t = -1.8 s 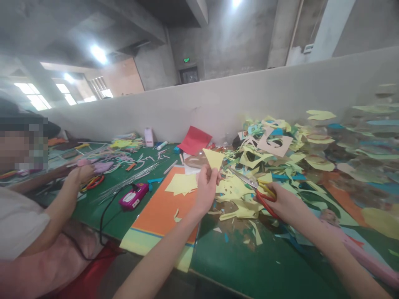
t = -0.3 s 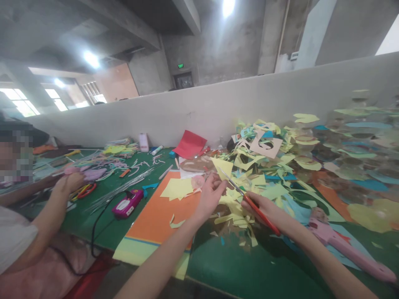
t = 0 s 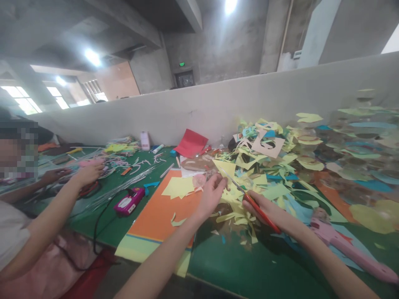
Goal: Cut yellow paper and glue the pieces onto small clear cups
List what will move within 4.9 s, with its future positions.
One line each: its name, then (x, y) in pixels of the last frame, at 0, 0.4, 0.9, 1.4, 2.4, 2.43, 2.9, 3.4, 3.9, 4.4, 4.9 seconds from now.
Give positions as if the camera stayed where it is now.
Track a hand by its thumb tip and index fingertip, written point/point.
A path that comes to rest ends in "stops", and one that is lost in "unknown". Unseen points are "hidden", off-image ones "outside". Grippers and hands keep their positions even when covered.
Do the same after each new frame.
red and yellow scissors: (249, 199) (250, 200) (250, 200) (252, 202) (268, 184) (268, 184) (271, 184) (266, 188) (267, 190) (267, 194) (281, 198)
yellow paper piece: (225, 169) (227, 172) (229, 175) (232, 178) (234, 186) (234, 186) (236, 186) (234, 184) (230, 181) (231, 181) (236, 188)
left hand: (227, 177)/(224, 186) (228, 179)/(225, 189) (229, 179)/(226, 189) (230, 181)/(226, 193) (235, 193)/(227, 191) (235, 193)/(227, 188) (245, 202)/(247, 191) (240, 193)/(242, 189) (229, 179)/(223, 176) (225, 180)/(226, 180) (232, 184)/(233, 189)
right hand: (238, 204)/(249, 207) (239, 204)/(250, 207) (238, 204)/(250, 207) (239, 204)/(253, 208) (260, 179)/(264, 195) (261, 178)/(263, 195) (267, 184)/(272, 195) (266, 191)/(273, 200) (271, 194)/(281, 200) (272, 197)/(278, 199) (244, 194)/(243, 193)

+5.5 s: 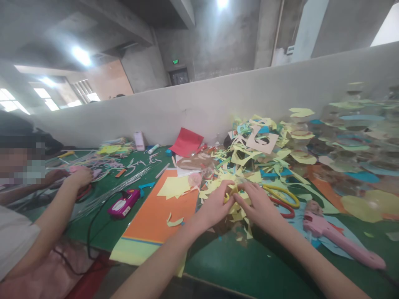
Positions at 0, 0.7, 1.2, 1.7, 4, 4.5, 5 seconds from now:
yellow paper piece: (232, 190) (238, 187) (222, 181) (222, 180) (224, 185) stops
pink hot glue gun: (338, 237) (338, 237) (338, 237) hidden hidden (315, 227) (317, 225)
left hand: (235, 194)/(236, 186) (233, 184)/(234, 187) (217, 175)/(219, 176) (215, 177)/(214, 172) (249, 218)/(251, 196) (252, 217)/(253, 198) (252, 215)/(253, 196)
right hand: (237, 194)/(236, 192) (245, 182)/(239, 183) (265, 180)/(265, 178) (280, 195)/(279, 200) unknown

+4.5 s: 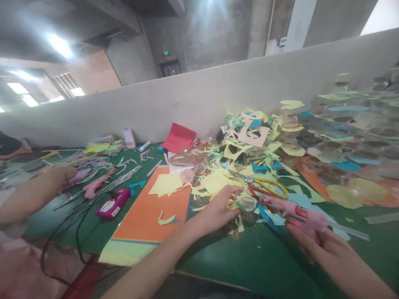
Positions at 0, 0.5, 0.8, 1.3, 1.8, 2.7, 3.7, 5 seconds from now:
pink hot glue gun: (302, 217) (304, 215) (304, 214) (306, 213) (303, 213) (297, 213) (297, 207) (301, 215)
small clear cup: (247, 207) (247, 205) (246, 204) (243, 200) (247, 201) (248, 203) (250, 202) (241, 193)
left hand: (243, 211)/(244, 192) (242, 209)/(244, 191) (243, 208)/(244, 190) (240, 205)/(240, 187) (244, 205)/(241, 188) (244, 207)/(243, 189) (245, 206)/(244, 190) (238, 198)/(234, 182)
right hand: (297, 240)/(284, 231) (289, 226)/(315, 258) (288, 227)/(311, 256) (292, 225)/(313, 254) unknown

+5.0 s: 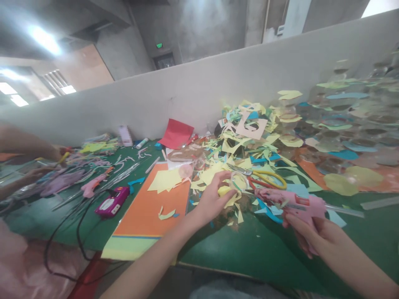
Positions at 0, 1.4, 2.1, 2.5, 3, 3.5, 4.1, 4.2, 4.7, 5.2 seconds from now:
yellow paper piece: (211, 174) (211, 174) (211, 175) (206, 168) (192, 176) (189, 180) (191, 186) stops
pink hot glue gun: (298, 203) hidden (317, 205) stops
small clear cup: (239, 185) (182, 179) (186, 189) (186, 190) (188, 191) (187, 190) (187, 195) stops
left hand: (236, 190)/(231, 175) (184, 184)/(176, 173) (191, 193)/(182, 184) (192, 194)/(183, 183) (192, 194)/(182, 184) (190, 194)/(182, 184) (191, 196)/(184, 185) (192, 197)/(184, 185) (192, 198)/(186, 185) (194, 198)/(189, 186)

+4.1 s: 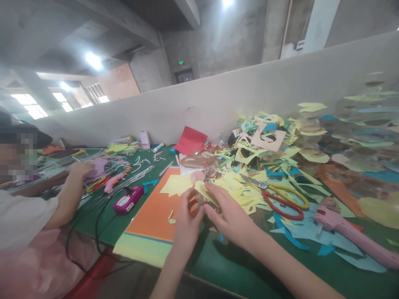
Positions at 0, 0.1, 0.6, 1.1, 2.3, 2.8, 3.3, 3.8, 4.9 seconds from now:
left hand: (203, 202)/(196, 190) (204, 203)/(197, 190) (204, 204)/(198, 190) (206, 205)/(201, 191) (205, 204)/(200, 191) (205, 204)/(200, 191) (205, 205)/(200, 191) (205, 205)/(201, 192) (210, 209)/(209, 195)
right hand: (205, 205)/(203, 187) (202, 208)/(202, 187) (199, 213)/(201, 186) (200, 211)/(202, 186) (199, 213)/(203, 186) (199, 213)/(203, 185) (199, 214)/(202, 184) (200, 215)/(202, 184) (207, 194)/(205, 178)

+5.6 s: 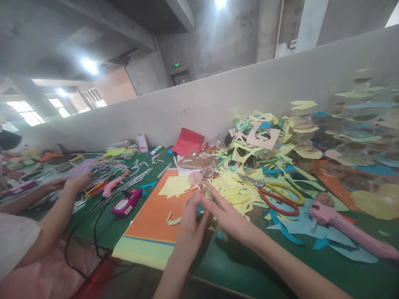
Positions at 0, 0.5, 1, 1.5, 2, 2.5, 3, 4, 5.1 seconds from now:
red and yellow scissors: (273, 193) (273, 193) (273, 193) (273, 193) (273, 193) (273, 193) (268, 192) (267, 193) (261, 197)
yellow paper piece: (206, 192) (208, 194) (210, 192) (208, 193) (219, 186) (223, 178) (222, 177) (215, 171) (221, 176)
left hand: (207, 209)/(206, 196) (205, 205)/(200, 193) (208, 208)/(202, 194) (201, 198)/(204, 190) (215, 188)/(218, 180) (220, 175)/(220, 166) (221, 175)/(218, 169) (215, 170)/(211, 163) (220, 173)/(215, 164)
right hand: (201, 196)/(203, 180) (201, 201)/(202, 184) (206, 203)/(204, 189) (210, 201)/(204, 189) (220, 203)/(215, 183) (281, 191)/(275, 193) (277, 193)/(276, 196) (252, 190)/(262, 197) (242, 200)/(254, 203)

